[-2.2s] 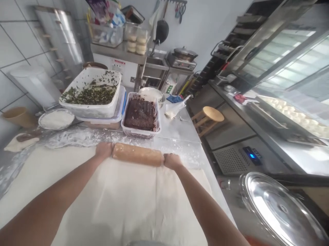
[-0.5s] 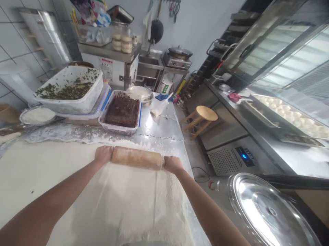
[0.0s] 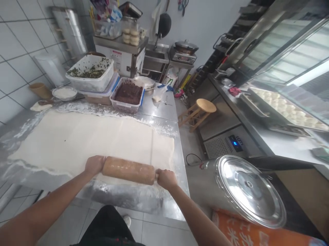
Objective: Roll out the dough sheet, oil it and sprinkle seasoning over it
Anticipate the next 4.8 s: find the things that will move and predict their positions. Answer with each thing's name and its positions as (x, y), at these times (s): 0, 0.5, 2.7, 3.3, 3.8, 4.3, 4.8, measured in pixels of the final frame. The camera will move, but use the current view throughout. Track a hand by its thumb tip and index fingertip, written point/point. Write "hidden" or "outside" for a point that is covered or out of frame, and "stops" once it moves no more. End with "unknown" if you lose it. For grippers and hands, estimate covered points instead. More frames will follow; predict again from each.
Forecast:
wooden rolling pin: (129, 171) (155, 170) (108, 162) (171, 178) (154, 173) (150, 165) (182, 167)
left hand: (105, 158)/(103, 163) (130, 155)/(127, 160) (116, 133)/(111, 136) (181, 149)/(172, 147) (165, 141)/(157, 140) (160, 135)/(153, 135) (189, 139)/(181, 138)
right hand: (162, 178)/(159, 175) (187, 180)/(185, 178) (107, 209)/(108, 201) (174, 225)/(172, 224) (153, 216)/(152, 209) (154, 202)/(153, 198) (185, 205)/(185, 204)

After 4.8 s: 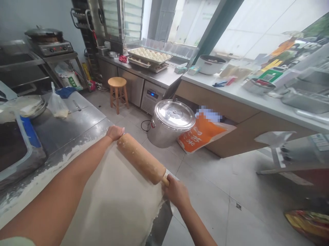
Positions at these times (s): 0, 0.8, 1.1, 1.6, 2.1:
wooden rolling pin: (141, 159) (118, 161) (130, 143) (105, 216) outside
left hand: (124, 129)/(120, 133) (98, 132)/(94, 138) (112, 118)/(109, 123) (80, 170)/(76, 179) (70, 202)/(62, 212)
right hand: (169, 188)/(169, 186) (138, 181)/(140, 183) (147, 158)/(151, 160) outside outside

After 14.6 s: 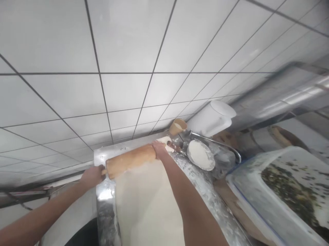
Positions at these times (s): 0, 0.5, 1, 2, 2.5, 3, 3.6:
wooden rolling pin: (131, 161) outside (160, 186) (178, 232) (197, 208) (128, 245) outside
left hand: (103, 177)/(102, 174) outside (128, 188)/(130, 181) (157, 183)/(160, 183) (174, 171)/(175, 169) (118, 191)/(120, 189) (156, 214)/(158, 214)

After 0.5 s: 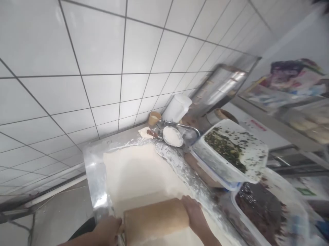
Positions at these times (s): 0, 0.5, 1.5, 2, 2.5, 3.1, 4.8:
wooden rolling pin: (156, 220) (144, 164) (160, 193) (173, 174) (122, 209) (159, 219) hidden
left hand: (117, 243)/(120, 233) (118, 170)/(120, 166) (141, 162)/(144, 161) (154, 151)/(156, 150) (109, 172)/(111, 172) (142, 183)/(144, 183) (155, 131)/(156, 129)

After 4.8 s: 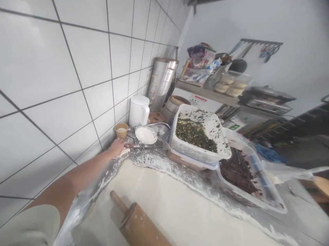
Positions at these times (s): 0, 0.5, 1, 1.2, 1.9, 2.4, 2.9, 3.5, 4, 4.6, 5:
wooden rolling pin: hidden hidden (140, 207) (134, 193) (134, 193) (133, 198) (143, 177) (138, 184) (147, 165) (133, 194) (105, 237)
left hand: (126, 147)/(126, 144) (124, 147)/(124, 142) (115, 167)/(112, 172) (110, 171)/(107, 176) (121, 174)/(121, 163) (126, 213)/(143, 190) (150, 171)/(145, 167) (141, 182)/(144, 171) (156, 149)/(156, 138) (133, 172)/(133, 167) (80, 245)/(90, 219)

